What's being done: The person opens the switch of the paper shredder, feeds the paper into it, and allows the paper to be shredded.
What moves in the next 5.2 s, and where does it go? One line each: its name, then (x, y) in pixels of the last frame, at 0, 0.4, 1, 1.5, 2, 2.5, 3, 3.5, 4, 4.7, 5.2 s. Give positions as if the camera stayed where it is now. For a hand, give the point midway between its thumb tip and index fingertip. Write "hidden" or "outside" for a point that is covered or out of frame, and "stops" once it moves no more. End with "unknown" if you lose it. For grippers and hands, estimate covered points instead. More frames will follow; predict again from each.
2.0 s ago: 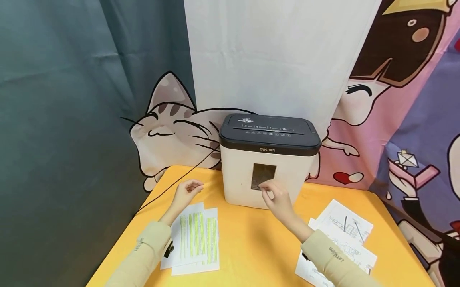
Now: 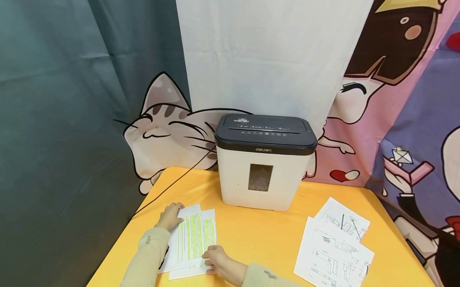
white paper sheet with yellow-highlighted text: (184, 237) (183, 238) (180, 243) (181, 245) (182, 241) (192, 235) (204, 227) (218, 220) (227, 215) (233, 210) (232, 207)
white paper sheet with yellow-highlighted text: (208, 239) (208, 239) (208, 239) (208, 239) (208, 239) (208, 239) (208, 239) (210, 253) (221, 252) (229, 243) (229, 243)
left hand: (182, 216) (182, 216) (180, 219) (174, 221) (168, 217) (173, 216) (180, 216) (191, 211) (201, 209) (206, 203) (204, 202)
right hand: (204, 255) (201, 257) (199, 259) (203, 258) (206, 257) (214, 245) (230, 230) (244, 222) (253, 213) (260, 207) (258, 206)

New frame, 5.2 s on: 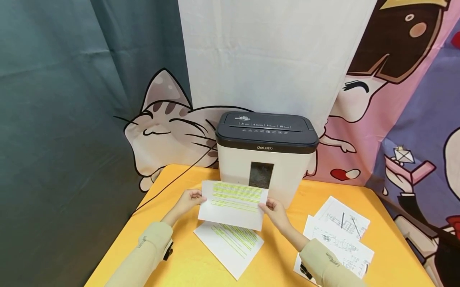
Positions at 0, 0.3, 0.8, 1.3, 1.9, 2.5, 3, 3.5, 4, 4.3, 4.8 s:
white paper sheet with yellow-highlighted text: (233, 205) (236, 203) (244, 201) (253, 194) (261, 175) (262, 152) (264, 137) (270, 123) (271, 114) (271, 110) (269, 109)
left hand: (205, 200) (205, 201) (211, 198) (218, 192) (222, 172) (220, 148) (222, 131) (228, 116) (229, 108) (230, 105) (231, 102)
right hand: (259, 204) (261, 202) (272, 198) (284, 192) (296, 173) (298, 152) (301, 135) (307, 120) (308, 109) stops

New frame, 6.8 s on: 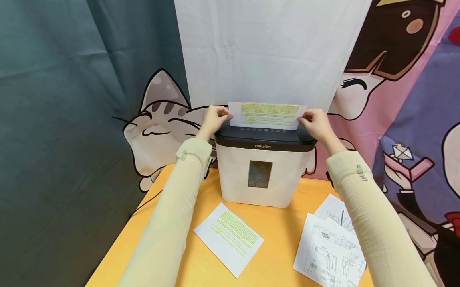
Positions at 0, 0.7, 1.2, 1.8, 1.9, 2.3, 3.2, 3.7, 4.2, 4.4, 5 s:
white paper sheet with yellow-highlighted text: (266, 116) (265, 118) (265, 120) (264, 125) (264, 126) hidden hidden hidden hidden hidden hidden
left hand: (231, 116) (231, 117) (233, 116) (234, 118) (235, 118) (235, 118) (233, 130) (224, 153) (218, 175) (215, 182) (210, 204)
right hand: (299, 118) (297, 122) (297, 123) (293, 123) (292, 123) (289, 122) (271, 137) (272, 156) (281, 171) (281, 178) (279, 196)

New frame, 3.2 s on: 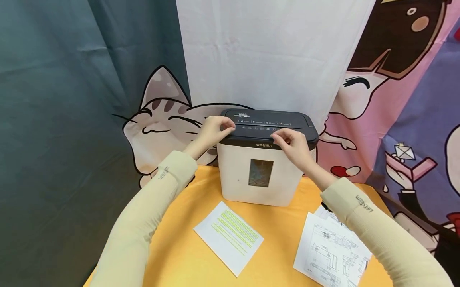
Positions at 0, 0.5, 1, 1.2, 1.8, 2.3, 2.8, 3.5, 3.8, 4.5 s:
white paper sheet with yellow-highlighted text: (229, 238) (229, 238) (229, 238) (229, 238) (229, 238) (229, 238) (231, 238) (230, 238) (229, 240) (237, 226)
left hand: (234, 129) (225, 152) (218, 174) (216, 181) (210, 202) (211, 213) (209, 219) (209, 223) (208, 225) (211, 220)
right hand: (273, 136) (273, 155) (282, 171) (282, 177) (280, 196) (275, 214) (267, 231) (263, 240) (263, 240) (265, 220)

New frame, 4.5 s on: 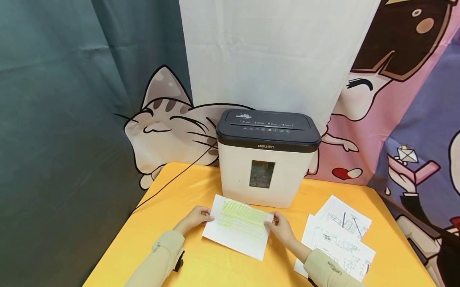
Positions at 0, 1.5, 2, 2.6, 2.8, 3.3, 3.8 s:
white paper sheet with yellow-highlighted text: (238, 227) (251, 201) (253, 197) (257, 181) (260, 176) (264, 157) (272, 131)
left hand: (211, 221) (219, 198) (221, 195) (224, 179) (226, 173) (225, 152) (230, 122)
right hand: (266, 222) (281, 198) (285, 195) (292, 181) (296, 174) (305, 154) (315, 131)

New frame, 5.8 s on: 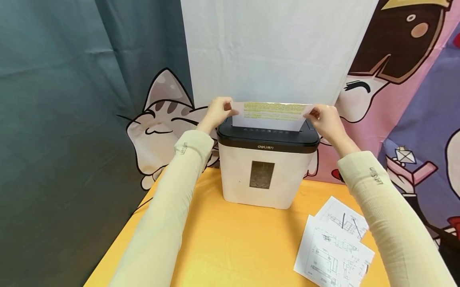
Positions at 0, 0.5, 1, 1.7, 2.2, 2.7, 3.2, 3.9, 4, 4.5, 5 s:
white paper sheet with yellow-highlighted text: (270, 116) (268, 120) (269, 123) (269, 124) (267, 127) hidden hidden hidden hidden hidden hidden
left hand: (233, 111) (233, 119) (236, 121) (238, 120) (238, 122) (238, 123) (240, 122) (250, 130) (252, 134) (268, 171) (273, 200)
right hand: (306, 115) (302, 122) (304, 128) (300, 126) (299, 128) (296, 128) (296, 129) (299, 132) (301, 133) (306, 154) (312, 175)

